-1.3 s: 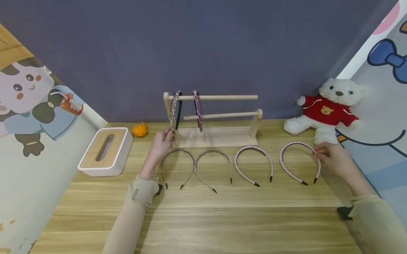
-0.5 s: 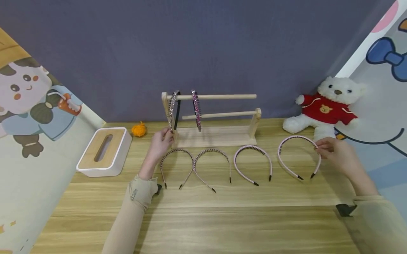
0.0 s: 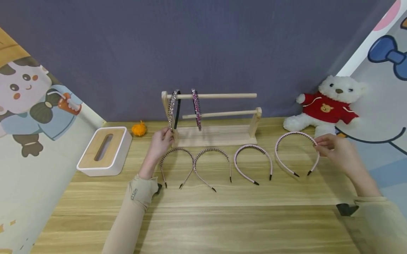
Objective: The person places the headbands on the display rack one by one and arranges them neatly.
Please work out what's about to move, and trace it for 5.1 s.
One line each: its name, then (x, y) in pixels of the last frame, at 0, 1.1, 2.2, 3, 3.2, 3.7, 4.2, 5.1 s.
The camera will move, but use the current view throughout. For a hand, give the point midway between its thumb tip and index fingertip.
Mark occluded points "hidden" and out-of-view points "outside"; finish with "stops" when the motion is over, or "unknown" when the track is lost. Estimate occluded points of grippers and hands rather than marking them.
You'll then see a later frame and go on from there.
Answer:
pink toothed headband: (294, 133) (289, 127) (284, 117) (288, 108) (287, 107) (291, 99) (292, 90) (284, 77)
right hand: (320, 145) (313, 142) (308, 135) (306, 131) (305, 131) (304, 129) (303, 123) (293, 114)

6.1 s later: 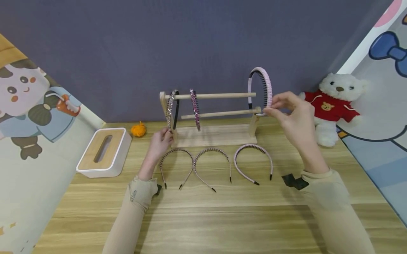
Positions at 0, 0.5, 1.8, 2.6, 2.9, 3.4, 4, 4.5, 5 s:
pink toothed headband: (261, 70) (245, 71) (215, 75) (207, 85) (208, 87) stops
right hand: (271, 105) (255, 106) (224, 110) (216, 117) (215, 120) (215, 121) (221, 126) (236, 131) (254, 139)

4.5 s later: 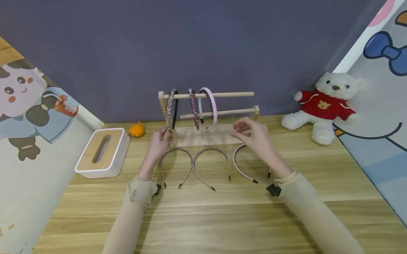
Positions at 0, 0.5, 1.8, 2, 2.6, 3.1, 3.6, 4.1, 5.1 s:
pink toothed headband: (244, 145) (244, 145) (248, 143) (249, 143) (247, 143) (247, 143) (250, 142) (252, 140) (253, 130)
right hand: (235, 130) (252, 138) (264, 150) (264, 151) (265, 154) (266, 154) (269, 153) (270, 151) (273, 142)

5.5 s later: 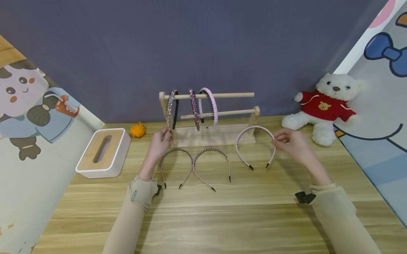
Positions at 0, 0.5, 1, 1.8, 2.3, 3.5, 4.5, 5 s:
pink toothed headband: (256, 126) (257, 120) (259, 116) (263, 109) (265, 106) (271, 96) (263, 80) (249, 75)
right hand: (276, 141) (279, 136) (281, 134) (283, 134) (284, 133) (288, 129) (279, 115) (265, 109)

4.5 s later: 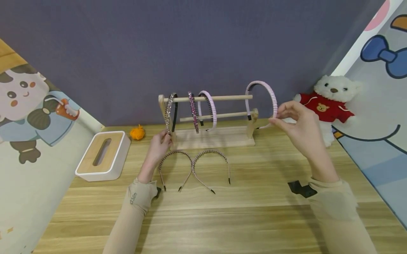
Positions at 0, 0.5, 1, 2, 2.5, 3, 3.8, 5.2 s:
pink toothed headband: (261, 83) (248, 78) (236, 76) (221, 90) (220, 91) (223, 93) stops
right hand: (277, 117) (263, 111) (250, 108) (233, 118) (233, 119) (234, 125) (231, 143) (223, 156)

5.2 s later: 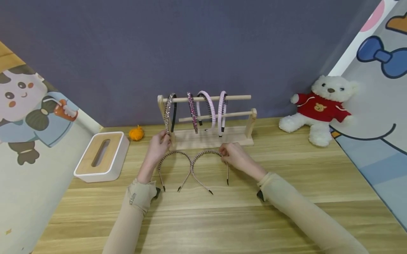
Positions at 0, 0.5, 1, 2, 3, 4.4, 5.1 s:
thin beaded headband: (209, 151) (210, 152) (210, 151) (218, 147) (238, 135) (259, 111) (265, 96)
right hand: (222, 156) (223, 156) (224, 156) (232, 154) (256, 144) (279, 127) (283, 117)

